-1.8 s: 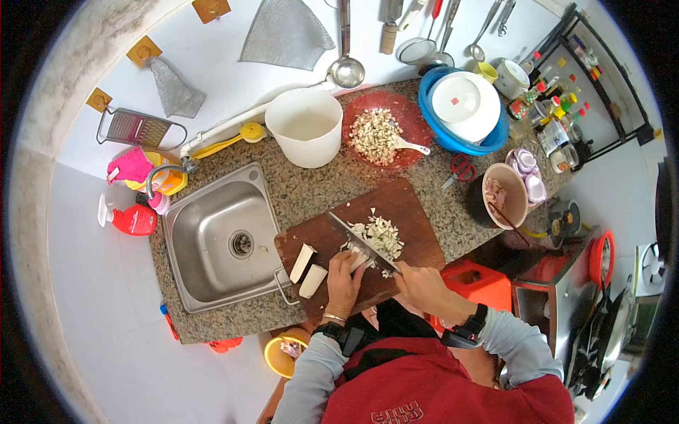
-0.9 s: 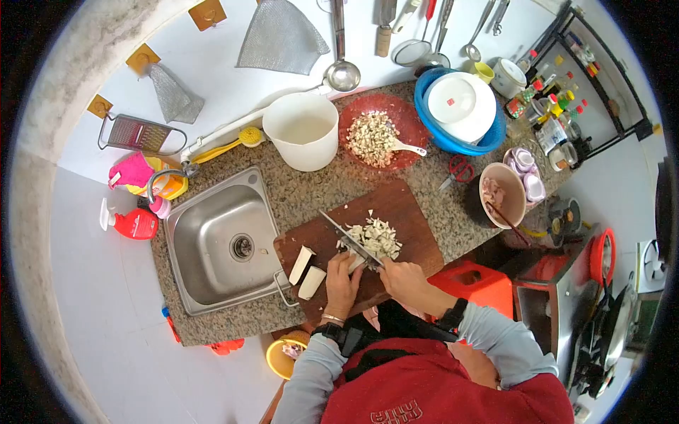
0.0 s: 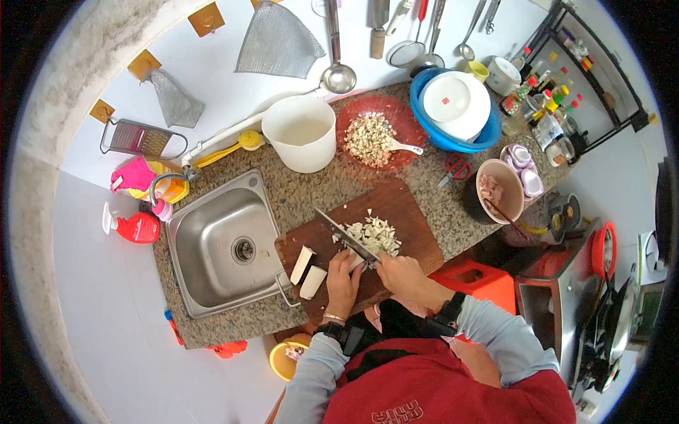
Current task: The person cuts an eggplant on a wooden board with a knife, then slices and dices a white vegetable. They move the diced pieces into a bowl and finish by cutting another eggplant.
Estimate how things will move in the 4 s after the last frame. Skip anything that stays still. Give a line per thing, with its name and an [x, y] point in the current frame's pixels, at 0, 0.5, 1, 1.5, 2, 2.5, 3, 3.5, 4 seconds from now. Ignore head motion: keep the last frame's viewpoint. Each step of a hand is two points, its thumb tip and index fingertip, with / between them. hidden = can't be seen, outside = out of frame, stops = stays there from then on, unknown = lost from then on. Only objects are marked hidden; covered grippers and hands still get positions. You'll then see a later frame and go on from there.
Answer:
steel cleaver: [351, 240] [366, 252] [359, 237] [362, 250] [358, 235] [365, 249] [354, 247] [359, 255] [365, 249]
right hand: [378, 267]/[383, 262] [395, 280]/[402, 276] [384, 265]/[388, 259] [392, 278]/[397, 273] [380, 263]/[386, 261] [394, 280]/[399, 275] [382, 277]/[388, 272] [393, 284]/[398, 278] [394, 279]/[399, 273]

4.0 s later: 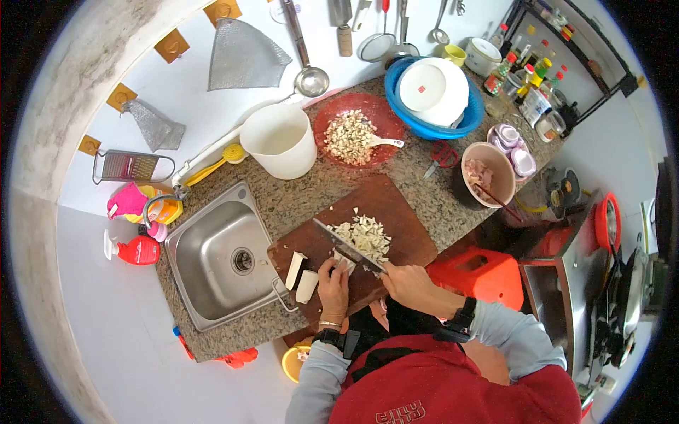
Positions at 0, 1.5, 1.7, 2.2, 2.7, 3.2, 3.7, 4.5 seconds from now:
steel cleaver: [352, 249] [342, 264] [340, 254] [346, 259] [344, 258] [335, 256] [346, 257] [340, 243]
right hand: [384, 276]/[389, 270] [384, 294]/[387, 282] [376, 287]/[381, 277] [382, 286]/[387, 280] [383, 287]/[387, 278] [372, 279]/[375, 274] [380, 283]/[385, 277] [367, 269]/[374, 265]

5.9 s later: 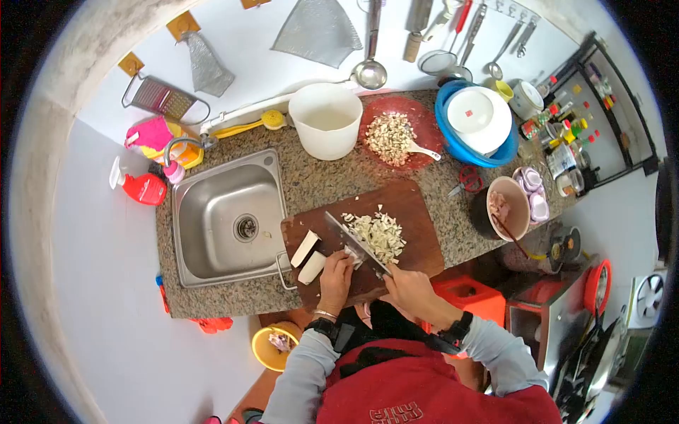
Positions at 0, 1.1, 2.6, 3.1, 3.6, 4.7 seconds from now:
steel cleaver: [360, 246] [355, 239] [354, 227] [357, 249] [352, 244] [357, 237]
right hand: [386, 277]/[391, 273] [381, 272]/[388, 268] [379, 259]/[385, 254] [386, 280]/[391, 277] [377, 275]/[384, 272] [378, 271]/[386, 269]

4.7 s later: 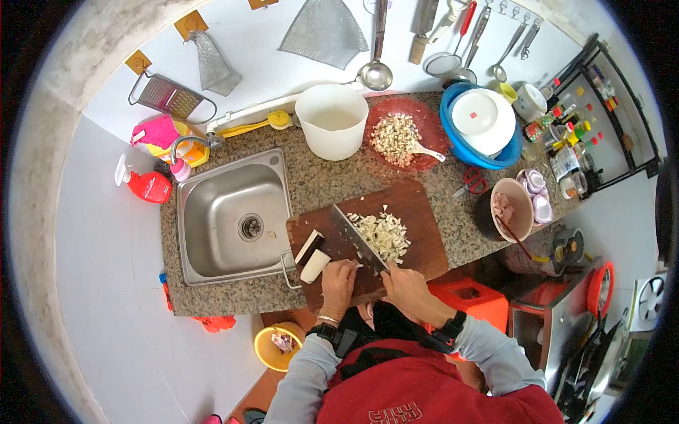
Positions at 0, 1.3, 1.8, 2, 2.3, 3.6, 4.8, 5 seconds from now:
steel cleaver: [362, 241] [353, 251] [353, 245] [358, 244] [357, 241] [355, 249] [365, 240] [368, 228]
left hand: [354, 269]/[352, 263] [351, 275]/[345, 268] [354, 271]/[352, 265] [354, 271]/[352, 267] [354, 273]/[352, 269] [352, 273]/[348, 268] [330, 266]/[330, 259] [355, 274]/[349, 266]
right hand: [382, 274]/[390, 272] [375, 283]/[382, 280] [377, 277]/[384, 274] [380, 280]/[386, 277] [378, 275]/[385, 272] [376, 283]/[384, 281] [387, 275]/[392, 270] [395, 258]/[398, 250]

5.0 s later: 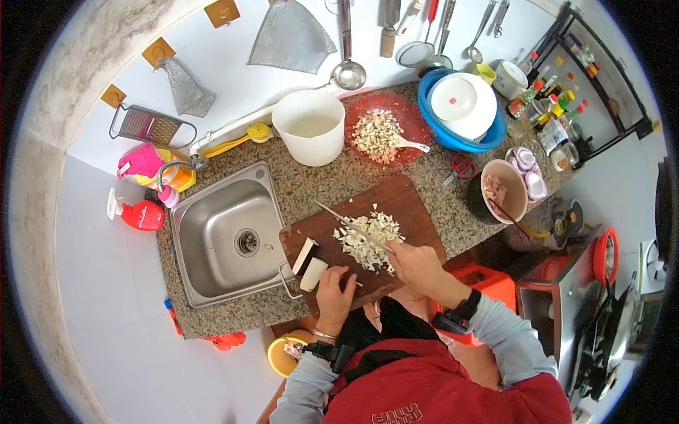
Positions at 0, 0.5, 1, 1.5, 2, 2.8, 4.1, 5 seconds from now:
left hand: [353, 277]/[346, 269] [354, 254]/[348, 239] [354, 254]/[350, 244] [344, 261]/[340, 257] [318, 278]/[316, 273] [292, 277]/[288, 271] [295, 279]/[292, 274] unknown
right hand: [389, 257]/[392, 248] [384, 251]/[388, 245] [376, 267]/[384, 262] [372, 269]/[379, 265] [389, 266]/[396, 261] [387, 256]/[395, 253] [396, 233]/[402, 227] [396, 241]/[403, 236]

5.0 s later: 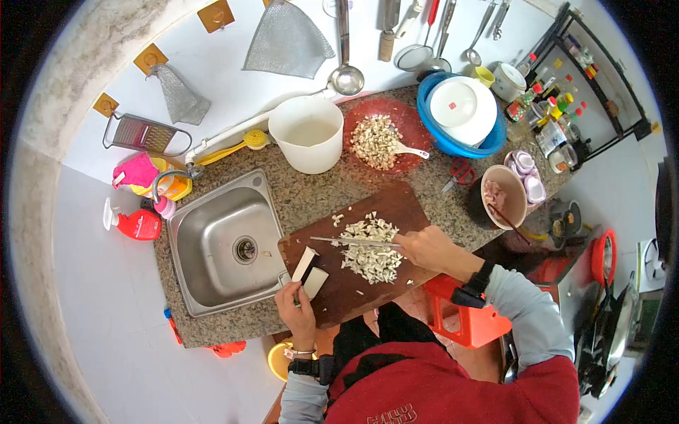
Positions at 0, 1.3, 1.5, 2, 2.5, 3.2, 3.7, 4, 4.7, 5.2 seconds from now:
steel cleaver: [361, 242] [394, 236] [402, 245] [414, 252] [413, 266] [405, 288] [407, 292] [413, 261] [413, 260] [406, 263]
pile of diced eggplant: [371, 249] [371, 249] [364, 245] [383, 257] [387, 244] [380, 241] [379, 247] [381, 238] [387, 236] [390, 225]
right hand: [397, 251]/[404, 245] [413, 264]/[409, 276] [422, 270]/[418, 283] [434, 287]/[433, 283] [451, 267]/[446, 262] [429, 274]/[431, 272] [443, 293]/[439, 281] [443, 268]/[445, 261] [426, 283]/[424, 292] [411, 283]/[411, 294]

